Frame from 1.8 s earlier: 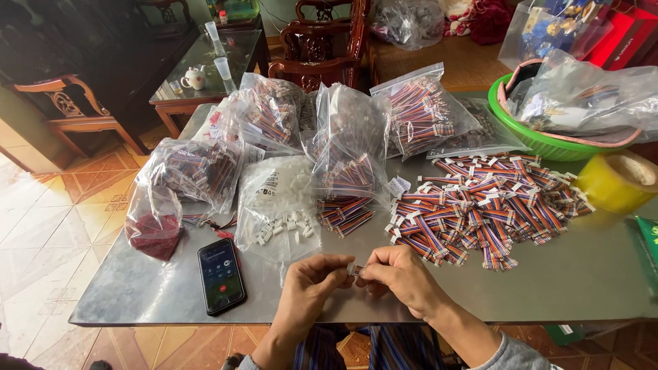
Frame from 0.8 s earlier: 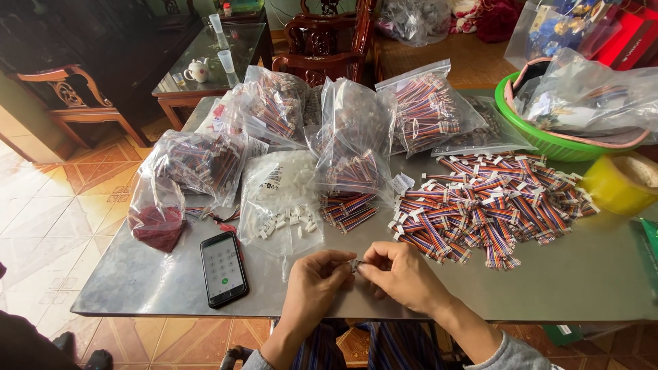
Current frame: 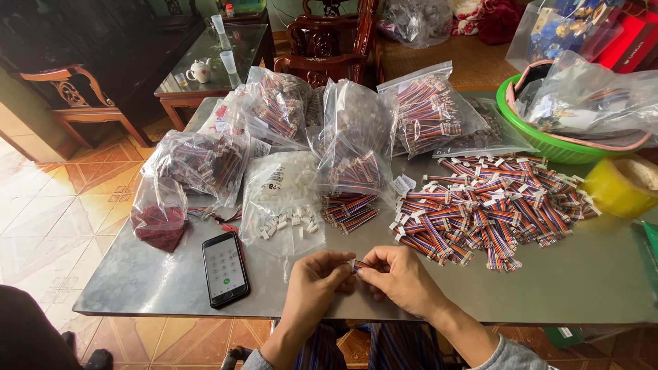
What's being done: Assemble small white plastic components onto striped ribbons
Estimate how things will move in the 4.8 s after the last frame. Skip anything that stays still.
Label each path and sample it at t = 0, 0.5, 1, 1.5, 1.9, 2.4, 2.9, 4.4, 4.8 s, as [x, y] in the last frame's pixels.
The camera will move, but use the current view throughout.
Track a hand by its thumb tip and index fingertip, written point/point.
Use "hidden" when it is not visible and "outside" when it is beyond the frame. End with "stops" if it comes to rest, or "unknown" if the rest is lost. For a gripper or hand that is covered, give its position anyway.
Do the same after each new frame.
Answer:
striped ribbon cable: [365, 266] [361, 266] [360, 266] [392, 237] [412, 229] [415, 228] [408, 243] stops
small white plastic connector: [353, 265] [353, 263] [352, 263] [382, 231] [400, 223] [405, 225] hidden hidden hidden
striped ribbon cable: hidden hidden hidden hidden hidden [360, 204] [362, 256] [362, 291] [363, 290]
left hand: [348, 267]/[355, 258] [350, 257]/[355, 269] [348, 255]/[350, 274] [356, 256]/[361, 253] [345, 236]/[353, 228] [349, 224]/[357, 211] [360, 280]/[346, 245] [361, 265]/[358, 271] [358, 264]/[357, 265]
right hand: [359, 271]/[363, 277] [357, 263]/[357, 273] [354, 271]/[355, 275] [384, 236]/[385, 246] [405, 230]/[414, 227] [405, 226]/[415, 222] [353, 275]/[356, 272] [351, 273]/[359, 286] [355, 275]/[362, 286]

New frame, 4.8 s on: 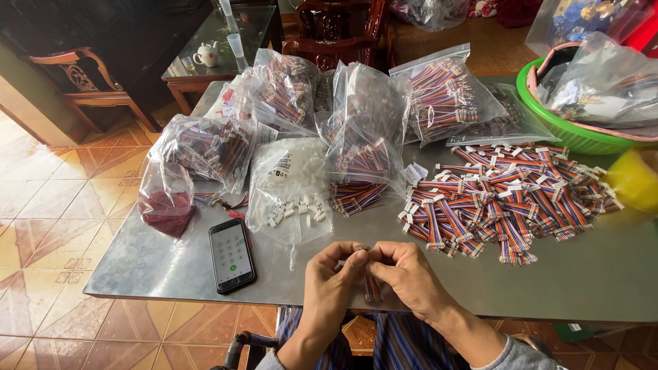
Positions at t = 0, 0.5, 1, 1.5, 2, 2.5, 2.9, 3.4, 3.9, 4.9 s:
striped ribbon cable: [371, 280] [371, 281] [372, 280] [370, 281] [369, 276] [373, 281] [378, 284] [362, 256] [369, 246] [365, 249]
left hand: [366, 253]/[365, 254] [366, 254]/[363, 259] [366, 255]/[362, 263] [359, 258]/[360, 262] [362, 254]/[363, 252] [367, 256]/[366, 258] [366, 253]/[364, 258] [355, 248]/[350, 262] [304, 221]/[305, 218] [352, 246]/[352, 232]
right hand: [362, 264]/[369, 275] [365, 266]/[366, 275] [363, 265]/[369, 276] [357, 264]/[366, 278] [360, 261]/[365, 275] [364, 268]/[374, 278] [362, 267]/[377, 277] [358, 257]/[354, 264] [367, 247]/[368, 258] [367, 249]/[365, 256]

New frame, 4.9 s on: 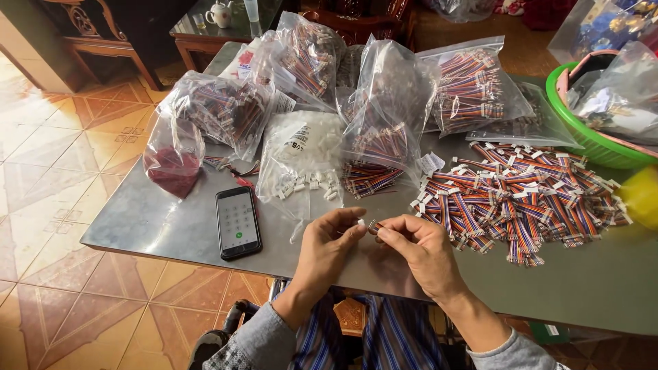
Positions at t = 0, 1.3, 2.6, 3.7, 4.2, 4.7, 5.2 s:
small white plastic connector: [361, 222] [372, 229] [374, 235] [375, 236] [375, 234] stops
left hand: [365, 226]/[366, 212] [369, 225]/[379, 220] [370, 236]/[380, 232] [370, 236]/[379, 229] [370, 234]/[379, 229] [366, 227]/[378, 221] [372, 227]/[375, 241]

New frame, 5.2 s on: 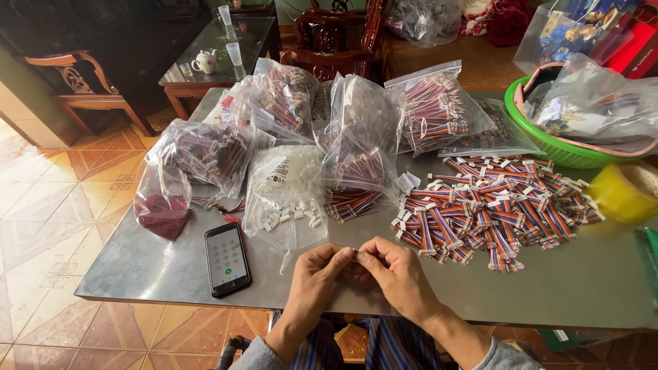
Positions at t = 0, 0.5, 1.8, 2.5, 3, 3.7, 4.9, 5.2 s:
striped ribbon cable: [361, 257] [355, 256] [358, 256] [390, 250] [388, 249] [405, 223] stops
small white plastic connector: [355, 253] hidden [350, 251] [379, 238] [376, 237] [390, 209] stops
striped ribbon cable: hidden hidden hidden hidden [357, 218] [372, 256] [369, 267] [360, 285]
left hand: [351, 250]/[356, 264] [350, 248]/[351, 263] [348, 245]/[345, 265] [365, 218]/[360, 203] [345, 230]/[353, 233] [363, 281]/[359, 266] [363, 269]/[364, 270] [355, 262]/[352, 269]
right hand: [357, 255]/[357, 266] [350, 257]/[353, 269] [356, 261]/[358, 267] [386, 248]/[390, 261] [382, 246]/[390, 258] [365, 256]/[370, 268] [363, 259]/[369, 267] [348, 273]/[352, 283]

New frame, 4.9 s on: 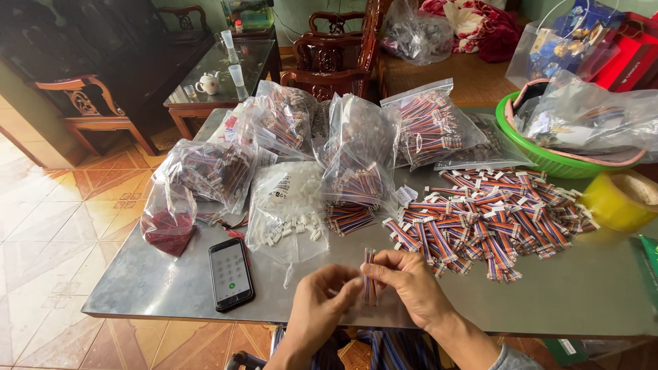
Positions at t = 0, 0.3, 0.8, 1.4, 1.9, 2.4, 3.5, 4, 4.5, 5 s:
striped ribbon cable: [369, 277] [360, 295] [363, 298] [355, 275] [358, 263] [360, 265] [361, 268] stops
left hand: [363, 280]/[364, 281] [355, 273]/[353, 280] [357, 275]/[355, 280] [348, 268]/[349, 273] [324, 238]/[317, 230] [331, 260]/[331, 261] [345, 259]/[352, 256] [348, 262]/[357, 260] [352, 276]/[357, 265] [353, 275]/[359, 269]
right hand: [363, 270]/[369, 278] [348, 284]/[352, 294] [353, 282]/[356, 292] [351, 278]/[350, 282] [359, 266]/[360, 275] [358, 266]/[358, 277] [359, 269]/[358, 276] [362, 270]/[366, 285] [367, 273]/[370, 285] [361, 272]/[363, 280]

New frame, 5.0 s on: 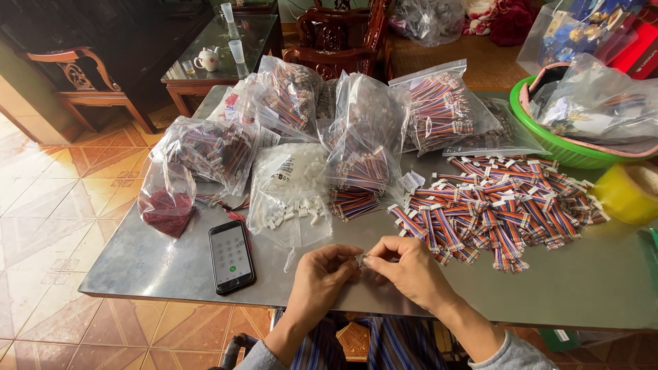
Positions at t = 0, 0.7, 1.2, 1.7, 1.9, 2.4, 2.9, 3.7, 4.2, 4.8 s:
striped ribbon cable: [369, 259] [369, 260] [367, 257] [362, 259] [363, 259] [361, 259] [406, 225] [401, 229] stops
small white plastic connector: [360, 259] [356, 259] [356, 255] [357, 256] [358, 255] [377, 231] [393, 211] stops
striped ribbon cable: hidden hidden hidden hidden hidden hidden hidden [362, 247] [370, 262] [359, 280]
left hand: [357, 262]/[363, 256] [352, 260]/[361, 254] [349, 253]/[360, 245] [356, 252]/[358, 267] [356, 254]/[357, 269] [353, 252]/[352, 270] [347, 215]/[354, 212] [362, 267]/[349, 239] [367, 282]/[360, 242] [359, 256]/[353, 264]
right hand: [365, 260]/[367, 268] [364, 266]/[365, 270] [362, 258]/[364, 265] [360, 258]/[361, 268] [360, 258]/[362, 270] [357, 263]/[360, 274] [396, 233]/[404, 215] [358, 263]/[355, 261] [362, 257]/[364, 260] [350, 268]/[356, 279]

